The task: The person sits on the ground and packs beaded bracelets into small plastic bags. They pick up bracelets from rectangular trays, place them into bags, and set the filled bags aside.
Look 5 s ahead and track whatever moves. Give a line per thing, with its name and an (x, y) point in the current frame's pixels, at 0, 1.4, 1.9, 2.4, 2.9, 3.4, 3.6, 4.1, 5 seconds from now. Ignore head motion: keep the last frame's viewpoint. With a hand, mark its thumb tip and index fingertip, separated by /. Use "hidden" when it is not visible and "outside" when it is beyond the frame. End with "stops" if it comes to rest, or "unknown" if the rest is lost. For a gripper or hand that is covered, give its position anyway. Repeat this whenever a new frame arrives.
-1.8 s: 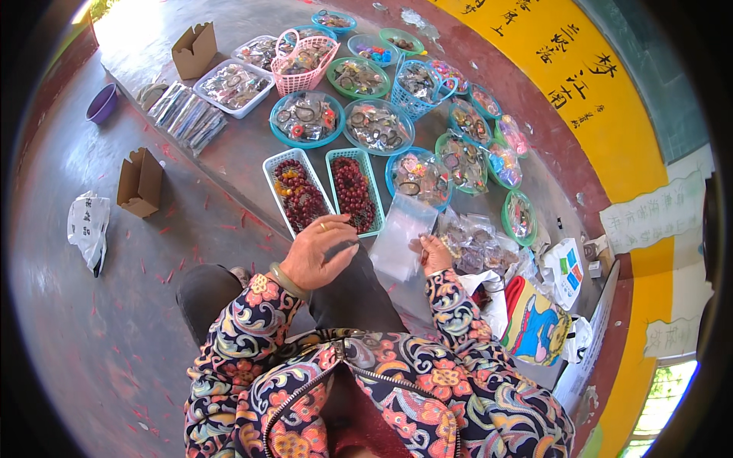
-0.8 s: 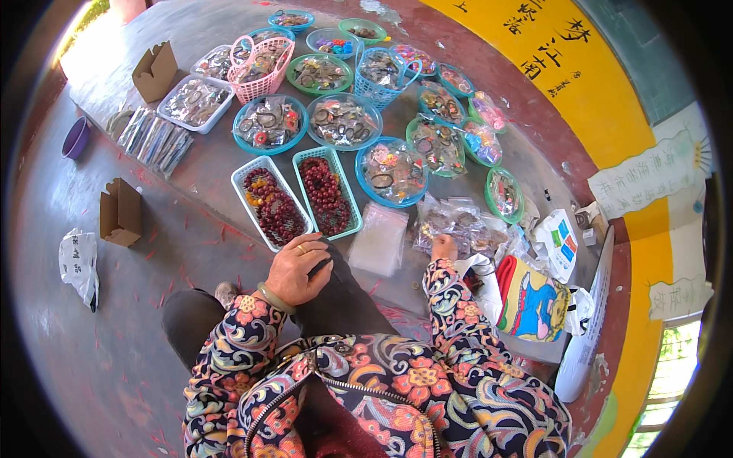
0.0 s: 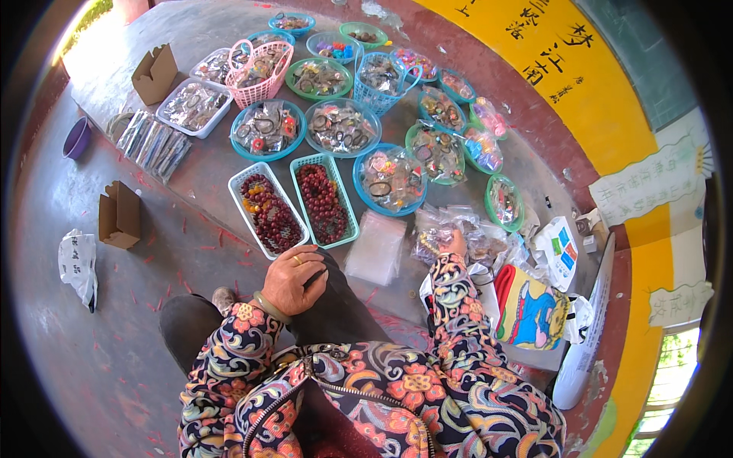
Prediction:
clear plastic zip bag: (447, 237) (292, 281) (295, 277) (291, 251) (284, 265) (302, 244) (321, 226) (335, 232) (262, 178)
dark red bead bracelet: hidden (290, 275) (297, 278) (294, 250) (291, 269) (312, 245) (334, 225) (343, 237) (261, 189)
left hand: (321, 275)/(322, 267) (289, 275)/(296, 255) (292, 276)/(303, 262) (275, 249)/(283, 233) (281, 259)/(292, 250) (250, 229)/(282, 229) (273, 232)/(296, 223) (282, 243)/(296, 241) (171, 220)/(183, 211)
right hand: (441, 237)/(446, 234) (299, 270)/(289, 250) (301, 216)/(299, 214) (314, 208)/(301, 212) (315, 209)/(313, 187) (333, 214)/(329, 211) (357, 196)/(351, 192) (365, 209)/(356, 211) (260, 163)/(266, 164)

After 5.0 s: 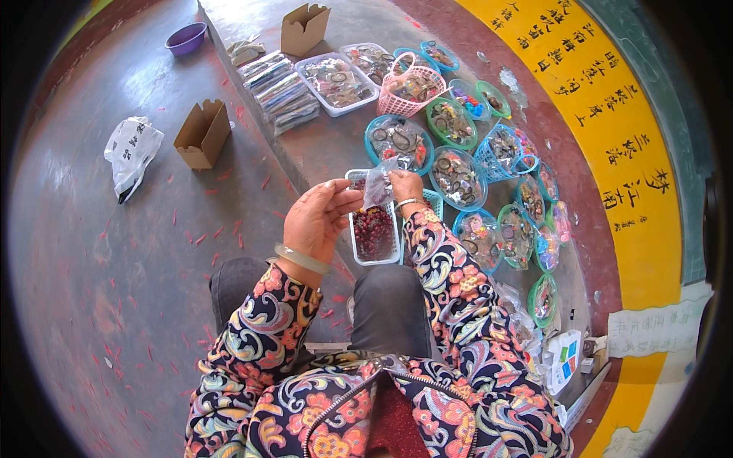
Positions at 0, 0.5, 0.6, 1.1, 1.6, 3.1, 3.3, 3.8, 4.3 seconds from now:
clear plastic zip bag: (379, 185) (385, 177) (382, 177) (410, 220) (446, 252) (456, 295) (453, 295) (462, 294) (462, 294)
right hand: (389, 173)/(390, 176) (391, 165)/(391, 167) (389, 164)/(388, 169) (438, 199)/(425, 199) (454, 234)/(446, 249) (451, 304)/(448, 305) (446, 304)/(443, 305) (457, 306)/(454, 307) (501, 322)/(502, 321)

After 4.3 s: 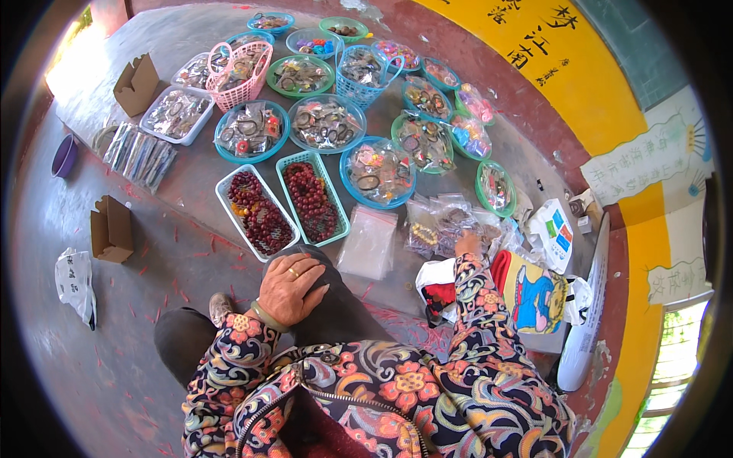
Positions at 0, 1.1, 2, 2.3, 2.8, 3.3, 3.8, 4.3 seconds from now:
clear plastic zip bag: hidden (471, 220) (282, 255) (279, 277) (286, 268) stops
dark red bead bracelet: hidden hidden (307, 251) (301, 274) (305, 267) stops
left hand: (320, 286)/(320, 267) (326, 278)/(328, 259) (215, 259)/(274, 232) (249, 273)/(276, 251) (247, 267)/(271, 250) (247, 266)/(268, 252) (246, 271)/(269, 257) (248, 270)/(273, 257)
right hand: (460, 236)/(461, 233) (470, 214)/(473, 213) (327, 214)/(307, 213) (311, 232)/(300, 236) (321, 224)/(320, 235) (324, 233)/(323, 238) (338, 224)/(329, 240) (321, 225)/(317, 234)

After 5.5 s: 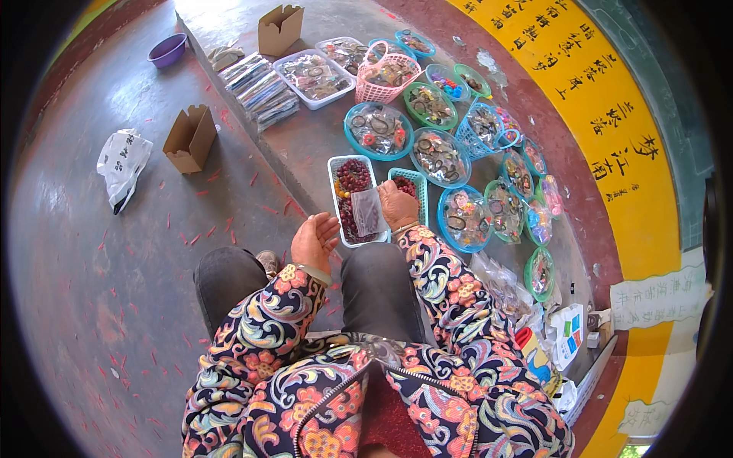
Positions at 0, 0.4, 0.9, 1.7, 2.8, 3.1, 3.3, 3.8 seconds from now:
clear plastic zip bag: (368, 212) (380, 206) (371, 215) (368, 207) (403, 264) (402, 269) (414, 249) (432, 271)
left hand: (311, 217)/(327, 215) (313, 217)/(329, 215) (331, 205)/(347, 208) (325, 203)/(346, 202) (370, 233)/(385, 240) (385, 242)/(398, 248) (370, 222)/(382, 221) (360, 218)/(374, 225)
right hand: (379, 188)/(386, 189) (381, 182)/(388, 184) (404, 179)/(399, 184) (439, 212)/(417, 206) (437, 241)/(430, 235) (427, 259)/(421, 254) (444, 248)/(438, 245) (441, 282)/(437, 283)

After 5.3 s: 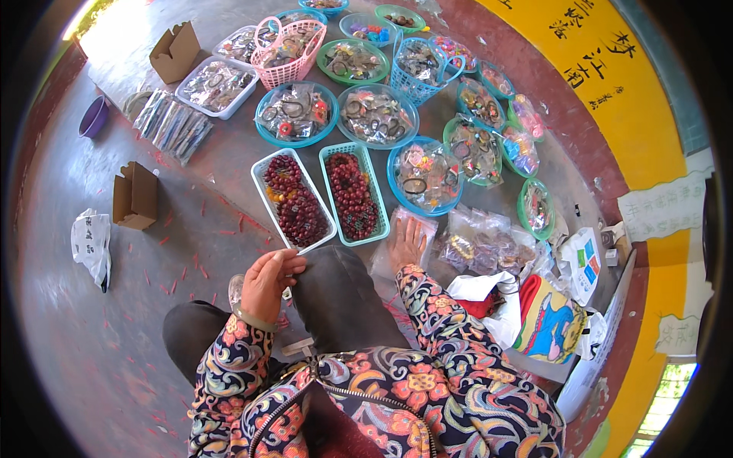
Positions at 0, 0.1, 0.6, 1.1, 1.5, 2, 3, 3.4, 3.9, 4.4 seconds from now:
clear plastic zip bag: hidden hidden hidden hidden hidden (490, 245) (373, 258) (328, 245) (317, 236) (298, 201)
dark red bead bracelet: hidden hidden hidden hidden hidden hidden (400, 248) (363, 236) (355, 222) (329, 189)
left hand: (276, 254)/(292, 253) (277, 254)/(292, 252) (277, 254)/(292, 252) (275, 252)/(290, 250) (304, 271)/(310, 260) (347, 296)/(354, 272) (300, 251)/(326, 239) (296, 255)/(310, 252) (285, 247)/(306, 242) (281, 213)/(294, 210)
right hand: (388, 240)/(400, 220) (387, 241)/(399, 220) (384, 242)/(397, 220) (394, 234)/(404, 217) (466, 243)/(470, 236) (485, 244)/(484, 238) (415, 219)/(393, 221) (369, 217)/(356, 222) (358, 204)/(358, 207) (303, 170)/(317, 176)

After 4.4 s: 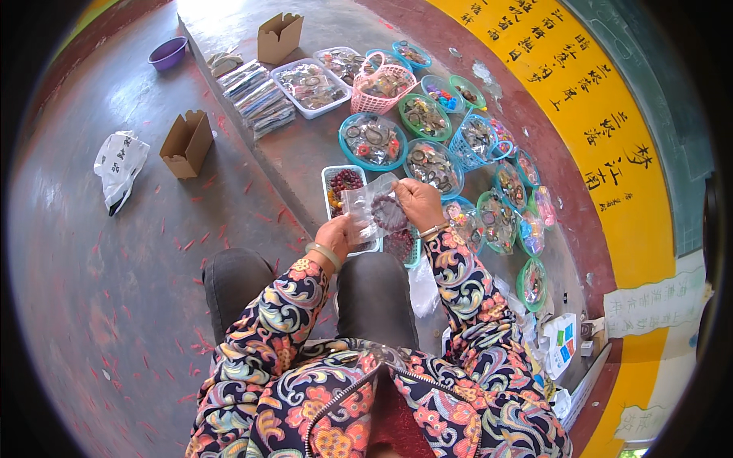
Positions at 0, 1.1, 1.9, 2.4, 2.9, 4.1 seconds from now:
clear plastic zip bag: (373, 208) (362, 191) (345, 270) (352, 270) (392, 234) (417, 281)
dark red bead bracelet: (388, 212) (312, 203) (310, 198) hidden hidden hidden
left hand: (350, 214)/(360, 216) (338, 226)/(344, 229) (310, 194)/(309, 195) (320, 188)/(319, 191) (337, 184)/(371, 209) (402, 261)/(400, 261)
right hand: (397, 185)/(400, 194) (384, 166)/(391, 176) (363, 261)/(362, 258) (367, 254)/(364, 253) (435, 231)/(422, 237) (461, 272)/(460, 264)

